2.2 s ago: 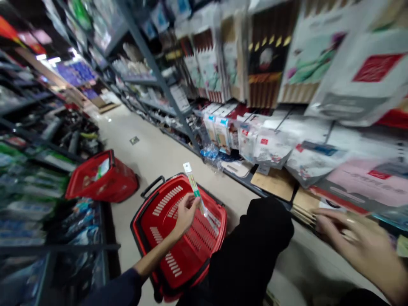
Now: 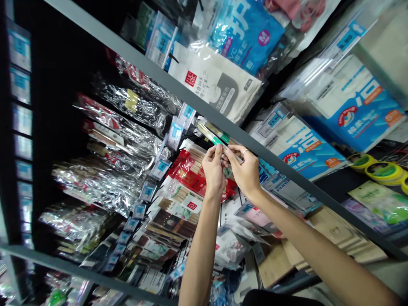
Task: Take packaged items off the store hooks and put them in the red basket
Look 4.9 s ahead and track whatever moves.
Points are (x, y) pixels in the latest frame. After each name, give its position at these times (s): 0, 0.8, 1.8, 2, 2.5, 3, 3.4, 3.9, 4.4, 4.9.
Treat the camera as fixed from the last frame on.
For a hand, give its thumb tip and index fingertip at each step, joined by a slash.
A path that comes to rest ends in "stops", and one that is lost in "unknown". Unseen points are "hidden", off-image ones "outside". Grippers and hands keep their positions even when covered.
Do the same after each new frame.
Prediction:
wooden chopstick pack with green band: (216, 139) (217, 139) (216, 138) (217, 140) (217, 139) (217, 139) (217, 139) (218, 140) (217, 141) (224, 143)
left hand: (222, 145)/(222, 149) (216, 137)/(213, 139) (208, 126)/(197, 118) (207, 125)/(202, 122) (205, 120)/(205, 125) (206, 126)/(197, 119) (210, 129)/(196, 116) (210, 131)/(197, 116) (213, 128)/(199, 115) (218, 129)/(202, 116)

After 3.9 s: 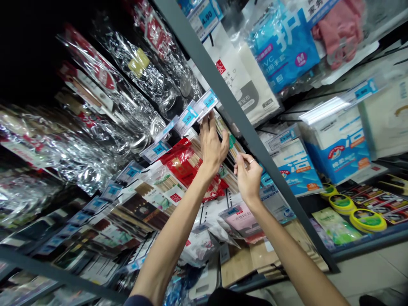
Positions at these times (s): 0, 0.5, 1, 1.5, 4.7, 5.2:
wooden chopstick pack with green band: hidden hidden hidden hidden (208, 274) (228, 190)
left hand: (225, 129)/(216, 109) (230, 127)/(218, 109) (232, 129)/(219, 110) (231, 132)/(224, 118) (213, 279)/(224, 276) (232, 184)/(237, 181)
right hand: (239, 154)/(235, 155) (239, 154)/(236, 156) (242, 157)/(242, 151) (237, 166)/(235, 153) (215, 252)/(218, 244) (210, 156)/(217, 156)

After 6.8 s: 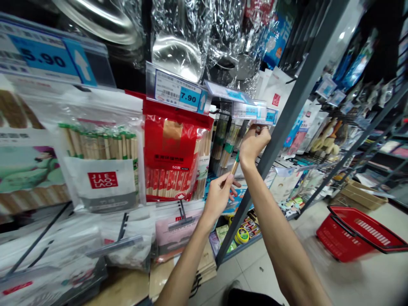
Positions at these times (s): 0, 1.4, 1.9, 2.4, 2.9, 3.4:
wooden chopstick pack with green band: (238, 156) (239, 158) (240, 157) (240, 158) (230, 148) (233, 150)
left hand: (236, 174)/(241, 182) (236, 177)/(240, 169) (238, 178)/(245, 181) (237, 178)/(243, 185) (235, 180)/(240, 186) (234, 178)/(235, 179)
right hand: (257, 121)/(250, 126) (256, 125)/(254, 120) (257, 121)/(249, 125) (254, 120)/(248, 125) (236, 137)/(243, 127) (277, 117)/(265, 130)

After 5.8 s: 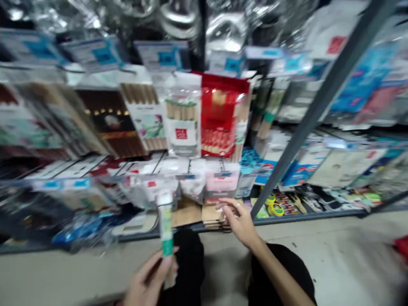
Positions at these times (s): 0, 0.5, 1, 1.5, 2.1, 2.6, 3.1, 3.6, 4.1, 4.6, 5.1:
wooden chopstick pack with green band: hidden (269, 151) (271, 127) (277, 115) (277, 117) (274, 116) stops
black chopstick packs: (258, 107) (258, 107) (258, 107) (258, 107) (258, 107) (258, 107) (258, 107) (258, 108) (258, 108) (258, 110) (256, 117)
right hand: (226, 204)/(221, 199) (289, 137)/(289, 132) (286, 96)/(291, 89) (292, 88)/(291, 79) (296, 85)/(292, 84) (298, 81)/(290, 84) (254, 113)/(259, 108) unknown

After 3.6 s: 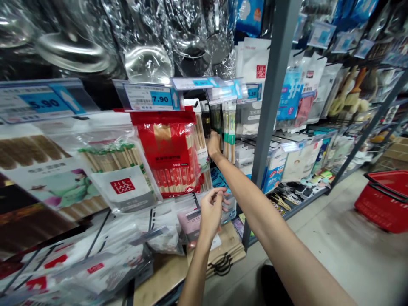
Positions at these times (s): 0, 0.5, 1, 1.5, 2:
black chopstick packs: (212, 129) (216, 129) (212, 135) (214, 141) (214, 141)
left hand: (225, 188)/(227, 190) (231, 190)/(233, 192) (215, 187)/(221, 189) (172, 191)/(180, 189) (203, 230)/(207, 215)

